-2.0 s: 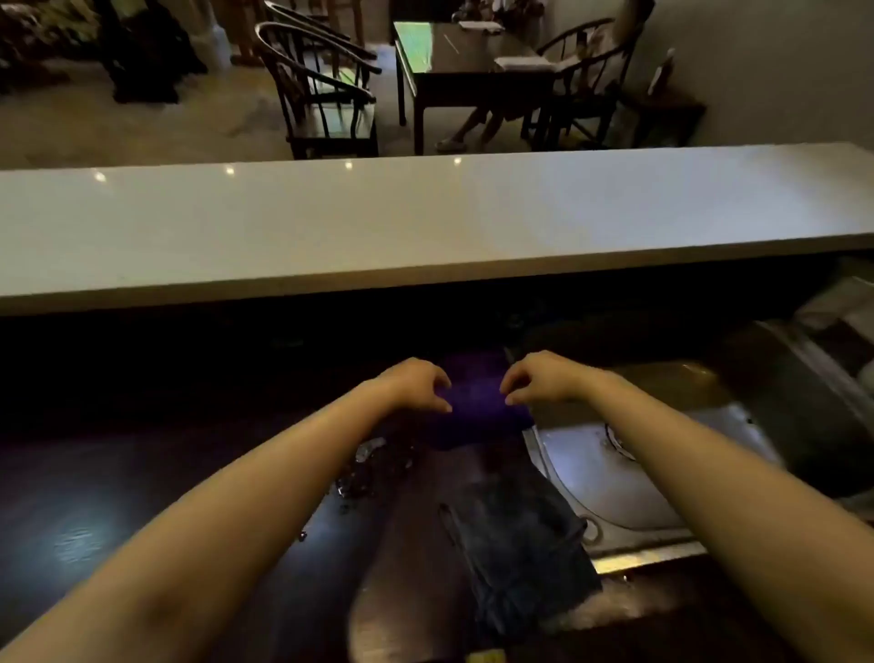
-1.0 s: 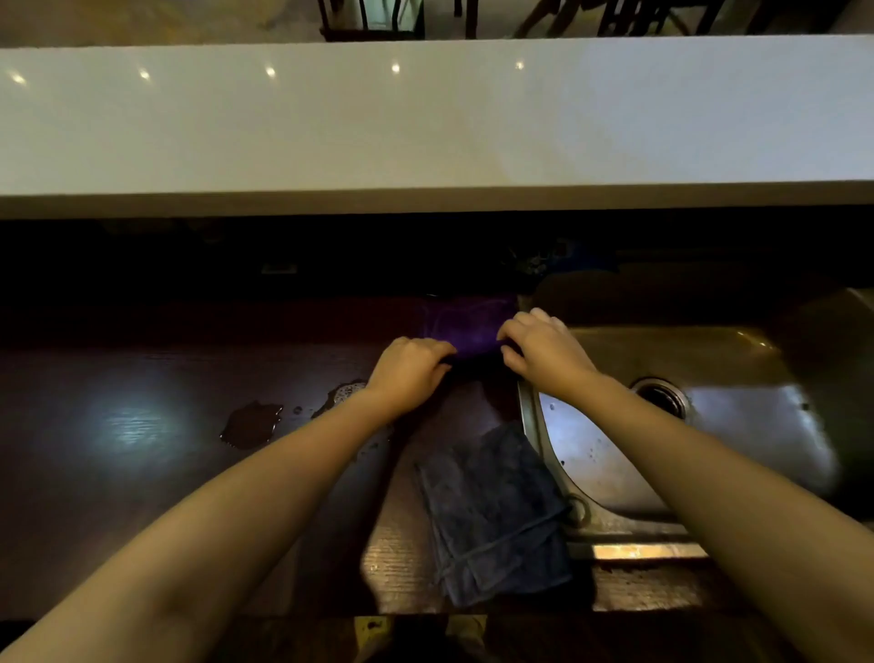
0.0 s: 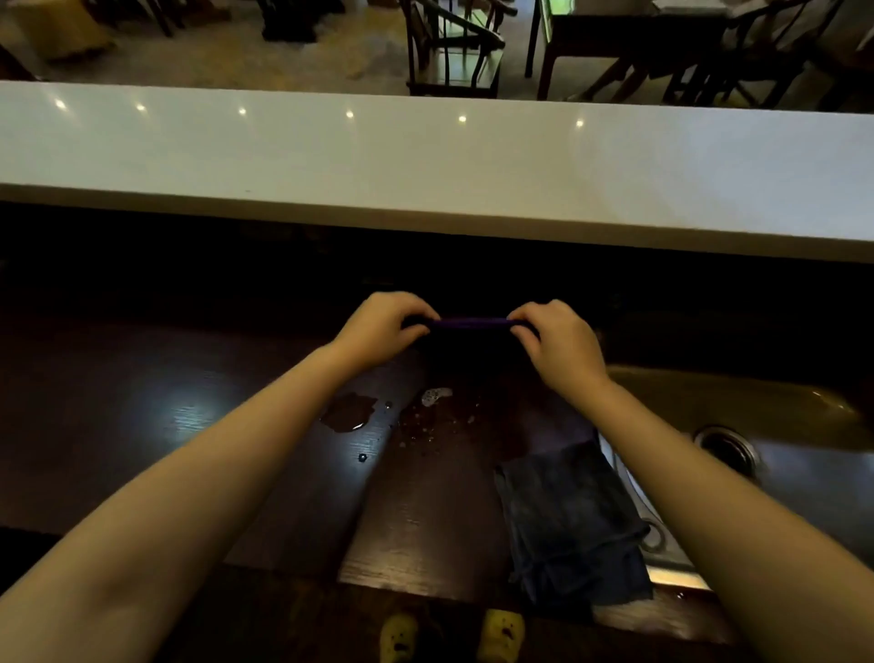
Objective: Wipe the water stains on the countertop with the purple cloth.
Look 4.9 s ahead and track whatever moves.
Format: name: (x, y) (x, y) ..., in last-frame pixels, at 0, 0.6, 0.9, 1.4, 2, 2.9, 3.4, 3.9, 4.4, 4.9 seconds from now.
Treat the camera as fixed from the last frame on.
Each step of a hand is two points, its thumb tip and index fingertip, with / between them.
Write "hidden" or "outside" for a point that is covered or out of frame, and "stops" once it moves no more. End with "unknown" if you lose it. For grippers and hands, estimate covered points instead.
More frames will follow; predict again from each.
purple cloth: (474, 336) (449, 400) (446, 403) (383, 345) (308, 359) (411, 483) (312, 436) (248, 420) (274, 422) (352, 500)
left hand: (423, 330)/(434, 315) (285, 384)/(278, 354) (281, 393)/(271, 361) (274, 395)/(266, 365) (241, 444)/(229, 408) (249, 474)/(233, 433) (194, 486)/(185, 444) (182, 500)/(170, 458) (185, 509)/(175, 468) (199, 514)/(180, 474)
right hand: (514, 325)/(512, 318) (418, 399)/(441, 359) (407, 405)/(436, 364) (350, 347)/(367, 313) (269, 370)/(278, 332) (370, 490)/(393, 434) (270, 443)/(292, 395) (209, 434)/(208, 396) (234, 434)/(245, 393) (316, 513)/(320, 465)

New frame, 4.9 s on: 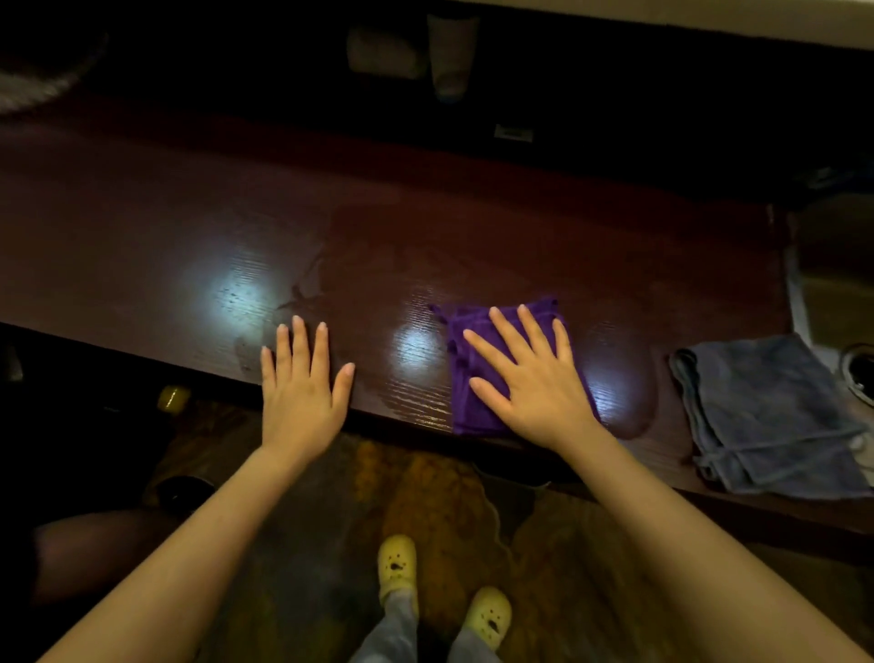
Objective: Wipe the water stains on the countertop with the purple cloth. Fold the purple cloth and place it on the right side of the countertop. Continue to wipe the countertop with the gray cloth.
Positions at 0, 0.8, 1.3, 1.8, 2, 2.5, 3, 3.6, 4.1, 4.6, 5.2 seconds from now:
purple cloth: (513, 368) (443, 365) (437, 366) (443, 362) (452, 356) (629, 239) (793, 230) (743, 275) (755, 279) stops
gray cloth: (769, 416) (769, 416) (769, 416) (769, 416) (769, 416) (769, 416) (769, 416) (769, 416) (718, 425) (600, 409) (606, 402)
left hand: (348, 364)/(318, 324) (345, 365)/(319, 323) (405, 418)/(410, 353) (375, 445)/(401, 399) (400, 408)/(406, 395) (600, 190)/(621, 167) (801, 176)/(800, 162) (732, 276)/(732, 260) (716, 377)/(698, 341) (599, 349)/(597, 329) (472, 319)/(458, 274)
right hand: (474, 377)/(471, 330) (393, 367)/(418, 315) (428, 439)/(435, 363) (482, 453)/(468, 417) (499, 400)/(491, 377) (761, 199)/(742, 183) outside (835, 293)/(827, 278) (782, 366)/(780, 327) (669, 359)/(677, 336) (565, 406)/(575, 349)

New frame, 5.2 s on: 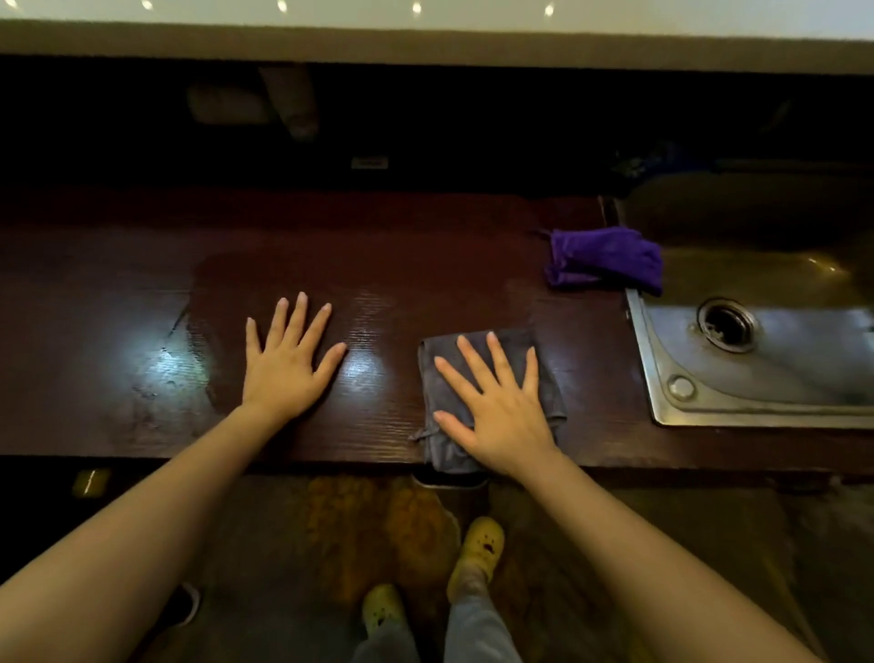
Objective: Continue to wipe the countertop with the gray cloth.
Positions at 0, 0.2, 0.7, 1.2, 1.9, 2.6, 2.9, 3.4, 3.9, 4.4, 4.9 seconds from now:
gray cloth: (489, 398) (482, 354) (469, 243) (431, 229) (353, 379) (312, 278) (275, 227) (201, 282) (218, 395) (255, 303) (252, 334)
left hand: (341, 346)/(326, 305) (340, 345)/(324, 303) (343, 343)/(325, 303) (342, 342)/(327, 302) (237, 366)/(231, 322) (189, 372)/(183, 332) (193, 372)/(185, 332) (161, 399)/(140, 357) (151, 439)/(140, 401) (178, 420)/(162, 375) (182, 417)/(166, 373)
right hand: (437, 412)/(441, 356) (437, 360)/(444, 311) (428, 248)/(435, 210) (387, 228)/(406, 193) (307, 402)/(312, 344) (281, 304)/(272, 265) (239, 238)/(245, 203) (163, 310)/(151, 271) (188, 434)/(161, 396) (228, 323)/(217, 287) (218, 351)/(220, 305)

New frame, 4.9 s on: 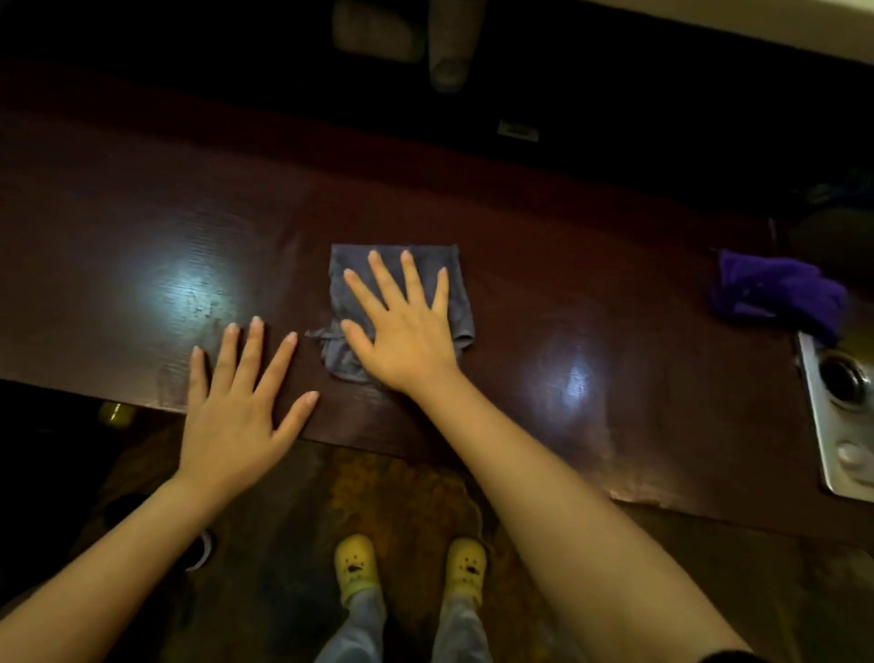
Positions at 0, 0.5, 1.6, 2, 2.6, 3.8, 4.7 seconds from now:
gray cloth: (397, 312) (531, 312) (453, 379) (391, 386) (434, 217) (397, 362) (397, 324)
left hand: (311, 393)/(288, 337) (342, 384)/(325, 323) (334, 380)/(324, 323) (369, 312)/(372, 254) (358, 185)/(382, 159) (206, 325)/(185, 284) (301, 348)/(276, 311)
right hand: (348, 322)/(354, 268) (490, 306)/(504, 263) (396, 385)/(427, 332) (397, 329)/(416, 283) (494, 208)/(486, 185) (377, 398)/(353, 355) (370, 356)/(355, 311)

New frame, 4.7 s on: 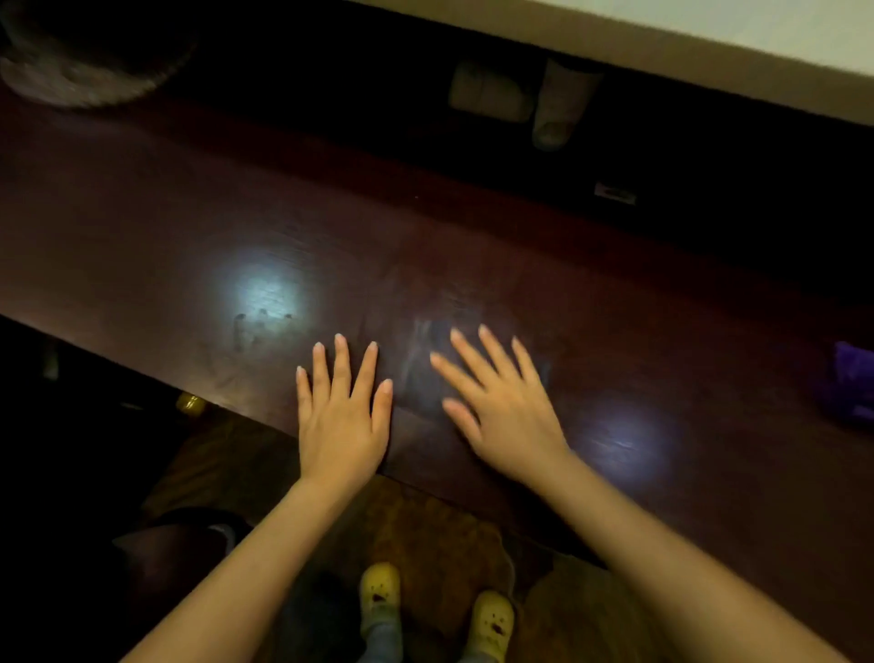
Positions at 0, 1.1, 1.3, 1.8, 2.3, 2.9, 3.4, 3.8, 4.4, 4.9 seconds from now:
gray cloth: (478, 372) (703, 391) (742, 313) (707, 516) (535, 478) (849, 502) (791, 402) (789, 439) (660, 482) (445, 459)
left hand: (386, 382)/(366, 342) (551, 442)/(524, 385) (552, 443)/(529, 383) (553, 442)/(527, 385) (512, 418)/(525, 378) (630, 524)/(625, 454) (689, 505)/(682, 439) (687, 503)/(681, 437) (542, 488)/(521, 420) (383, 429)/(403, 386)
right hand: (448, 400)/(438, 353) (697, 422)/(689, 376) (725, 320)/(732, 286) (663, 527)/(688, 480) (474, 495)/(491, 436) (824, 518)/(850, 487) (770, 406)/(798, 374) (772, 453)/(782, 409) (628, 495)/(651, 451) (395, 473)/(402, 410)

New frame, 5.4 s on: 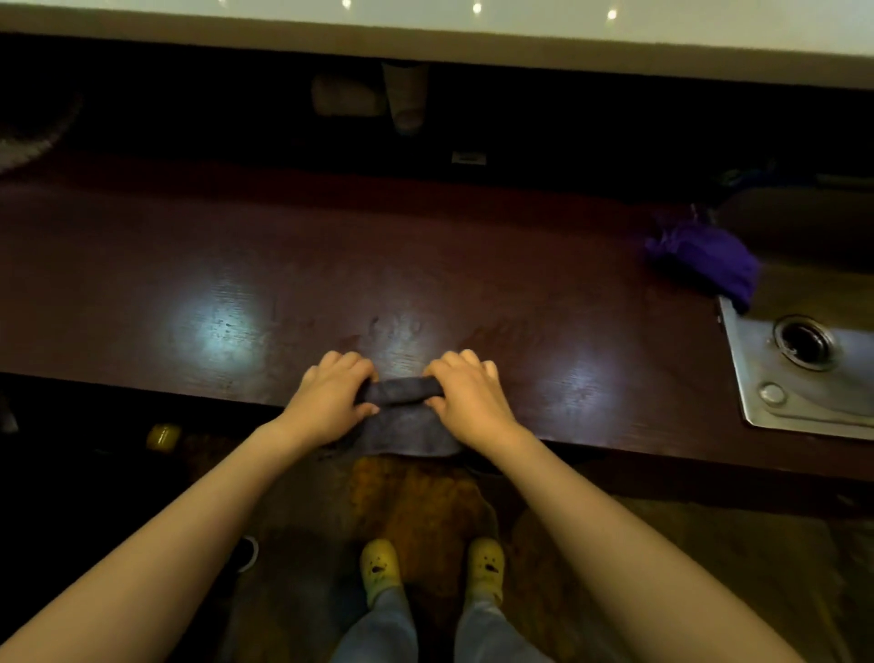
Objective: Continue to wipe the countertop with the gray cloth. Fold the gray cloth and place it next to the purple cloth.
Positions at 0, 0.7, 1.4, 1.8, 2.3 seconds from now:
gray cloth: (403, 416) (678, 369) (791, 274) (762, 333) (710, 356)
left hand: (379, 404)/(374, 380) (650, 354)/(641, 324) (743, 255)/(747, 243) (739, 351)/(742, 339) (657, 343)/(645, 318)
right hand: (427, 392)/(426, 372) (723, 356)/(714, 336) (843, 275)/(858, 257) (839, 358)/(829, 344) (735, 324)/(736, 307)

